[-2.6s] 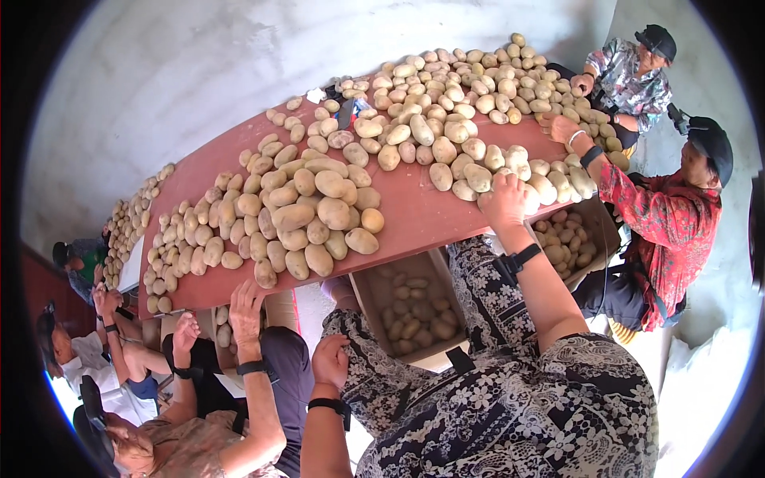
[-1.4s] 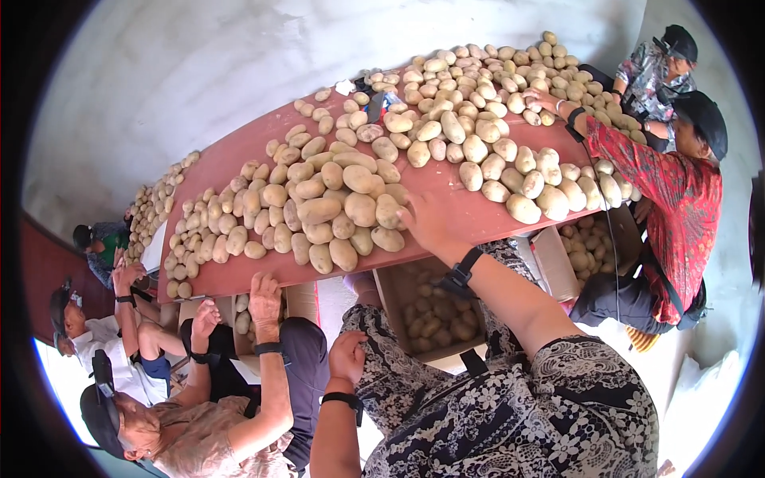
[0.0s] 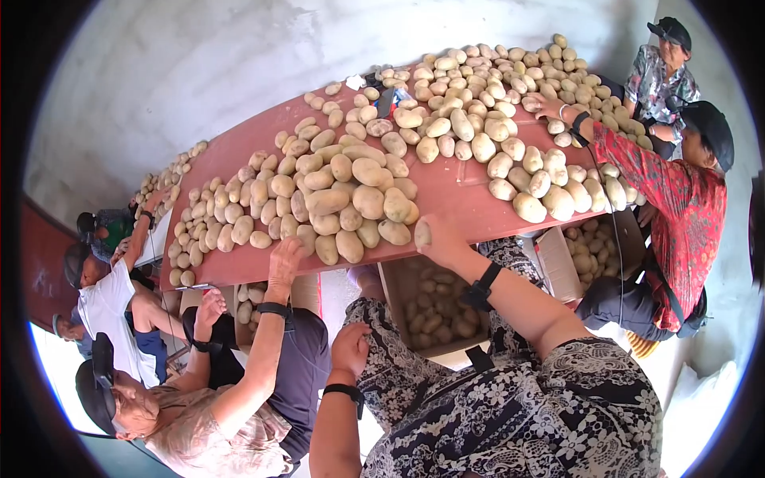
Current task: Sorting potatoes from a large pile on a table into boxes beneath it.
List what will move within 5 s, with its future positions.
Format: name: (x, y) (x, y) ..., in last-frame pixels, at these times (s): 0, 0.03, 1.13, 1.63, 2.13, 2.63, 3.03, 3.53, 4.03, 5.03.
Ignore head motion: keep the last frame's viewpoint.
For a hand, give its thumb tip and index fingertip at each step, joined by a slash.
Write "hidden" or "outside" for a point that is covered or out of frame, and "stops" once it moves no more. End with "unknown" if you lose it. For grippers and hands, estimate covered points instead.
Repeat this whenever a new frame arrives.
small tan potato: (502, 189) (502, 189) (502, 189) (502, 189) (466, 193) (427, 208) stops
large pale potato: (530, 208) (530, 208) (530, 208) (530, 208) (530, 208) (530, 208) (526, 204) (527, 204) (509, 204) (457, 165)
right hand: (424, 243)/(430, 221) (420, 244)/(427, 222) (428, 248)/(421, 227) (450, 221)/(447, 201) (467, 204)/(474, 188) (460, 213)/(468, 197) (525, 217)/(523, 199) (525, 219)/(521, 200) (503, 225)/(496, 199) (443, 186)/(446, 166)

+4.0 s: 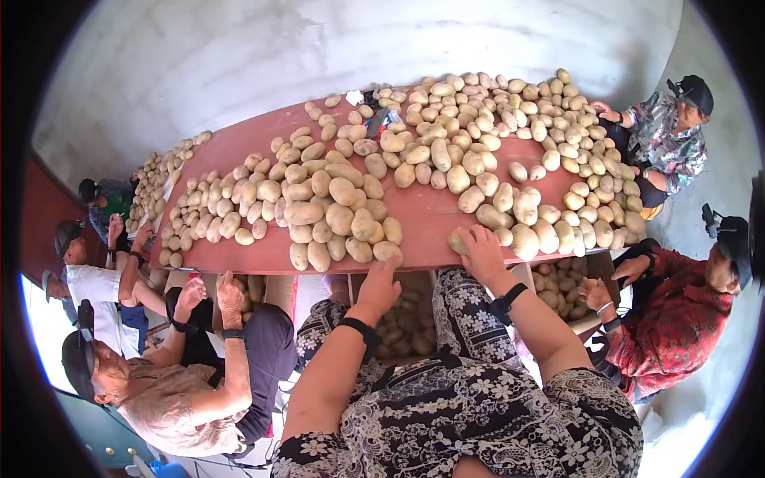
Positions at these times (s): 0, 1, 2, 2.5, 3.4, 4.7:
large pale potato: (461, 241) (407, 203) (374, 177) stops
yellowish oval potato: hidden hidden (387, 186) (381, 212) stops
tan oval potato: hidden hidden hidden (417, 188) (371, 167) (377, 166)
right hand: (467, 256)/(462, 231) (413, 212)/(421, 193) (395, 196)/(390, 182) (423, 187)/(416, 177) (371, 176)/(377, 163) (441, 163)/(441, 152)

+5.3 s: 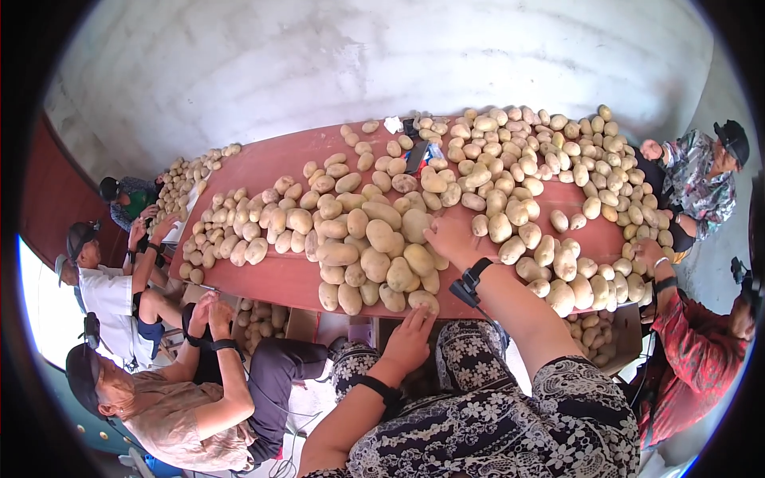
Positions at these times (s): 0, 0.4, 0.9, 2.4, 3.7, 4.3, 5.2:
round tan potato: (480, 225) (473, 218) (463, 209) (402, 252) hidden hidden (403, 246)
left hand: (426, 345)/(433, 314) (426, 346)/(432, 314) (424, 343)/(433, 313) (416, 347)/(427, 316) (525, 412)/(526, 404) (500, 421)/(497, 427) (332, 420)/(334, 412)
right hand: (427, 230)/(436, 227) (461, 211)/(464, 204) (460, 211)/(464, 199) (406, 268)/(397, 243) (389, 353)/(372, 342) (443, 151)/(410, 135) (500, 355)/(498, 348)

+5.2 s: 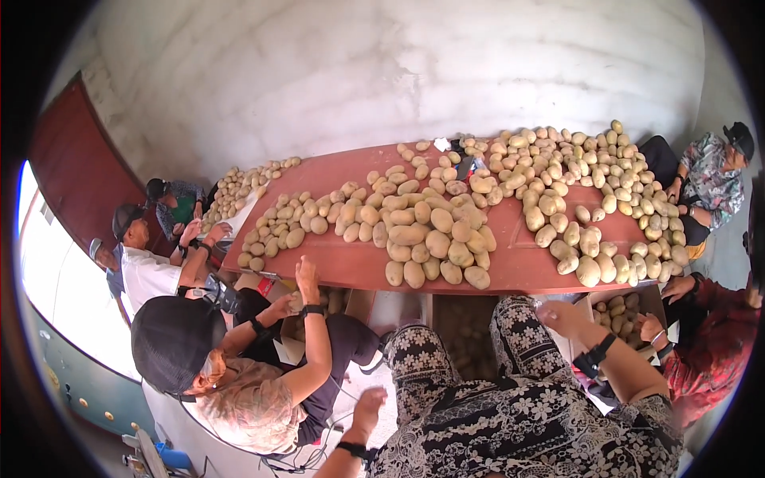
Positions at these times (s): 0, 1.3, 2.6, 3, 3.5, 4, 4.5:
left hand: (383, 398)/(386, 392) (309, 293)/(302, 277) (361, 347)/(355, 333) (344, 406)/(337, 394) outside outside outside
right hand: (543, 322)/(540, 317) (571, 417)/(570, 419) outside (587, 476)/(590, 470) (552, 392)/(548, 383) (522, 369)/(515, 361) (539, 357)/(531, 349)

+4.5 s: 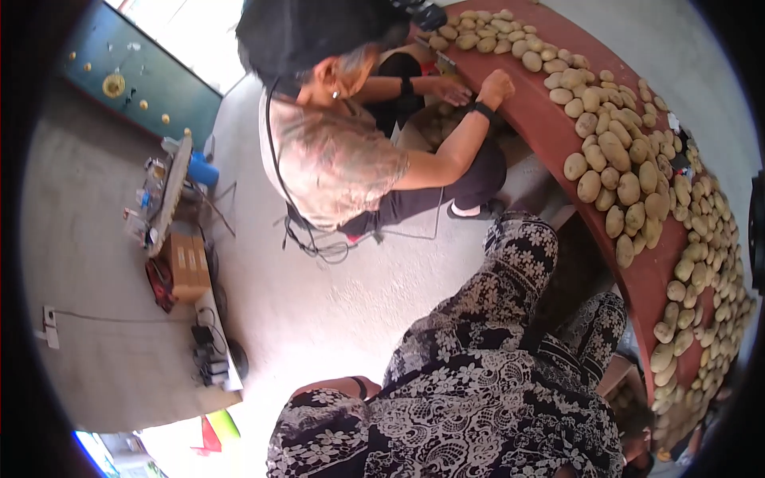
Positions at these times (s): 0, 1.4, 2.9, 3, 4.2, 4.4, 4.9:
left hand: (391, 391)/(384, 377) (354, 394)/(354, 392) (530, 303)/(542, 294) (529, 300)/(539, 292) (536, 281)/(550, 278) (542, 286)/(557, 281) (548, 281)/(559, 278)
right hand: (579, 363)/(581, 349) (590, 406)/(591, 393) (573, 329)/(578, 332) (571, 329)/(576, 331) (574, 325)/(575, 321) (570, 317)/(572, 313) (558, 296)/(552, 304)

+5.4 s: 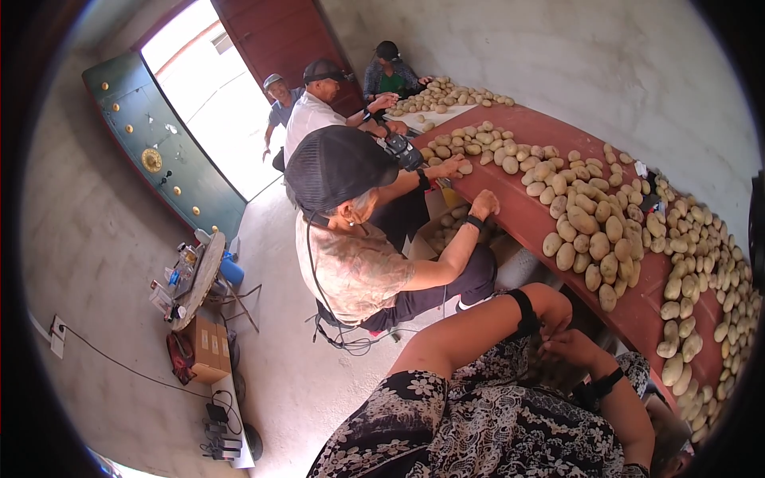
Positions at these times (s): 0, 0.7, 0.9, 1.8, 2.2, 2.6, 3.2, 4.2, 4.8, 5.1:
left hand: (540, 338)/(551, 334) (545, 342)/(549, 336) (543, 346)/(538, 343) (577, 320)/(577, 313) (609, 261)/(611, 264) (604, 241)/(609, 243) (571, 229)/(578, 230) (599, 254)/(600, 256) (610, 246)/(616, 252) (564, 289)/(567, 281)
right hand: (547, 346)/(542, 353) (551, 349)/(547, 356) (548, 352)/(544, 356) (544, 359)/(542, 363) (549, 341)/(552, 327) (542, 345)/(564, 302) (550, 317)/(549, 303) (550, 321)/(543, 318) (547, 328)/(543, 312) (590, 315)/(580, 310)

